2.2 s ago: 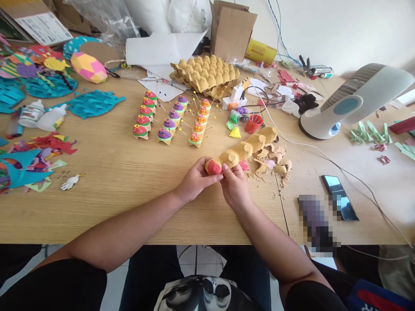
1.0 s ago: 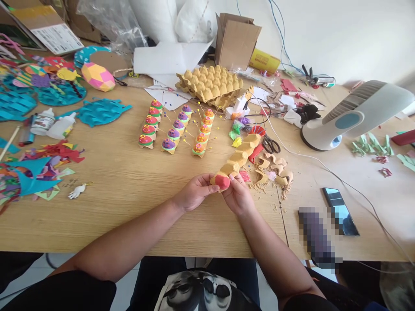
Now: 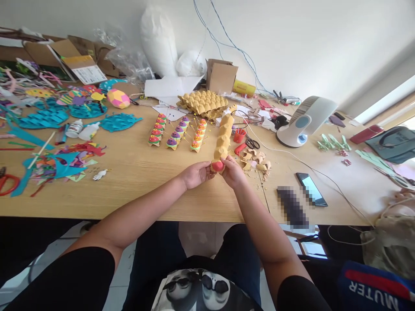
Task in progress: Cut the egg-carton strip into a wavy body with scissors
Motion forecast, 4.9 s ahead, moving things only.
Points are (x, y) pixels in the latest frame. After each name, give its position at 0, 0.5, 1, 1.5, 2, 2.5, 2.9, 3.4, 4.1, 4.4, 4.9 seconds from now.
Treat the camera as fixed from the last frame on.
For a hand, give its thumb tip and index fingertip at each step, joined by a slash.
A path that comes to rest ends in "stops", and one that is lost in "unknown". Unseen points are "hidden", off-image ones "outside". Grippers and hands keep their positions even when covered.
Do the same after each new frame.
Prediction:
yellow egg-carton strip with red clay tip: (223, 142) (219, 160) (220, 161) (220, 161) (220, 161) (222, 162) (224, 162) (223, 162) (217, 165) (213, 170) (205, 175)
left hand: (212, 162)/(215, 163) (209, 190)/(211, 187) (209, 195)/(212, 191) (209, 195)/(211, 192) (206, 191)/(211, 191) (208, 193)/(211, 191) (208, 193)/(211, 191) (206, 192)/(211, 191) (207, 189)/(209, 180) (207, 193)/(208, 179) (207, 197)/(207, 187)
right hand: (220, 158)/(220, 156) (219, 188)/(220, 180) (217, 194)/(220, 182) (215, 196)/(219, 183) (215, 196)/(219, 184) (218, 193)/(219, 183) (215, 196)/(219, 185) (216, 195)/(219, 184) (213, 194)/(216, 181) (215, 190)/(217, 178) (212, 188)/(211, 184)

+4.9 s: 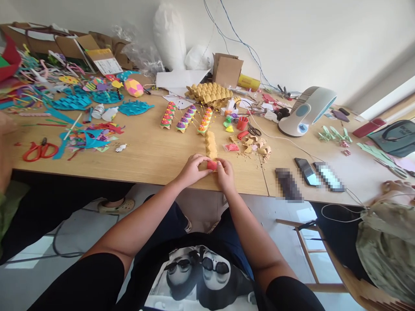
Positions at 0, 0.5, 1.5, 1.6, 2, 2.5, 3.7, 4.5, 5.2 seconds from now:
left hand: (212, 170)/(212, 162) (211, 182)/(213, 165) (209, 175)/(210, 163) (209, 175)/(210, 163) (209, 175)/(210, 164) (210, 176)/(210, 164) (210, 177)/(211, 165) (209, 174)/(212, 160) (210, 171)/(211, 162)
right hand: (217, 162)/(216, 160) (224, 161)/(219, 164) (212, 170)/(219, 167) (212, 171)/(219, 168) (210, 171)/(219, 168) (213, 170)/(219, 169) (215, 164)/(220, 166) (210, 171)/(214, 162) (213, 169)/(213, 163)

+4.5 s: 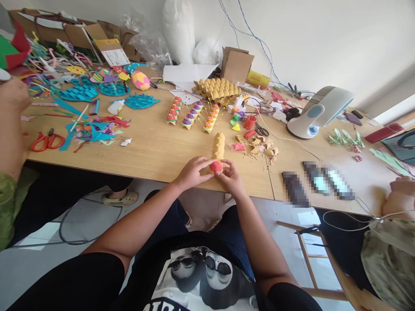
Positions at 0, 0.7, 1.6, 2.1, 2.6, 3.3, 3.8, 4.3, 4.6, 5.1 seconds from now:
yellow egg-carton strip with red clay tip: (219, 153) (220, 152) (221, 154) (221, 153) (221, 153) (221, 154) (225, 146) (224, 144) (223, 144) (228, 143)

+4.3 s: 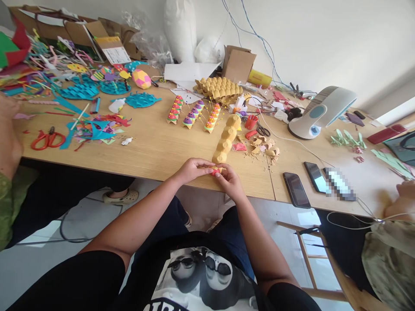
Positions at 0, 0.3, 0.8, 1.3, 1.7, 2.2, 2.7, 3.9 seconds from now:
yellow egg-carton strip with red clay tip: (226, 143) (224, 143) (230, 143) (229, 142) (229, 142) (222, 155) stops
right hand: (216, 173)/(216, 168) (216, 173)/(216, 169) (214, 175)/(214, 169) (215, 175)/(216, 170) (219, 171)/(224, 169) (222, 167)/(225, 170) (219, 166)/(225, 168) (223, 170)/(225, 167)

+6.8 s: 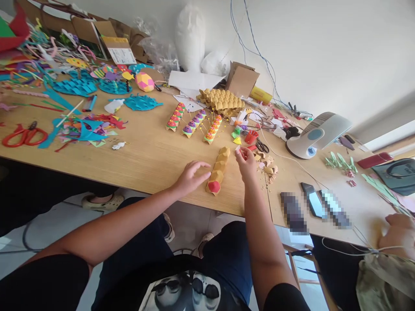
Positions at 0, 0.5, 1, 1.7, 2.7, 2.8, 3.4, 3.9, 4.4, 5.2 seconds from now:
small plastic bag of red clay: (243, 154) (231, 157) (231, 157) (230, 155) (229, 149) (229, 148) (229, 148) (229, 150) (227, 145) (230, 154)
left hand: (209, 172)/(210, 167) (223, 149)/(223, 149) (224, 153)/(225, 155) (225, 154)/(225, 157) (226, 156)/(229, 157) (226, 156)/(228, 157) (224, 157)/(226, 157) (223, 157)/(224, 158) (220, 150)/(220, 152) (222, 150)/(220, 149)
right hand: (236, 150)/(238, 149) (220, 161)/(228, 150) (221, 160)/(228, 150) (220, 161)/(228, 149) (228, 158)/(224, 159) (229, 157)/(224, 159) (227, 158)/(223, 159) (226, 159)/(222, 159) (227, 157)/(228, 153) (224, 158)/(226, 151)

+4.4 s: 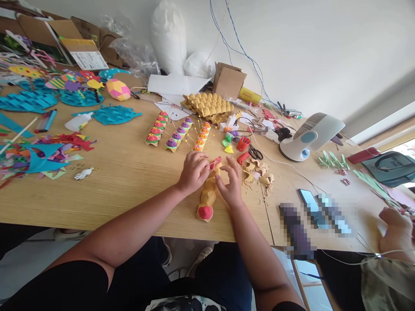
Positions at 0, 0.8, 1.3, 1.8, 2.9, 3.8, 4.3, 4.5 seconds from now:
small plastic bag of red clay: (215, 162) (220, 172) (219, 172) (219, 173) (225, 175) (228, 175) stops
left hand: (208, 166)/(209, 169) (211, 167)/(208, 166) (215, 170)/(217, 164) (216, 173)/(218, 168) (217, 174)/(219, 169) (217, 176)/(219, 174) (217, 175)/(217, 174) (215, 170)/(215, 171)
right hand: (217, 174)/(218, 169) (214, 175)/(216, 165) (217, 173)/(217, 171) (217, 173)/(218, 177) (219, 173)/(221, 173) (219, 174)/(224, 173) stops

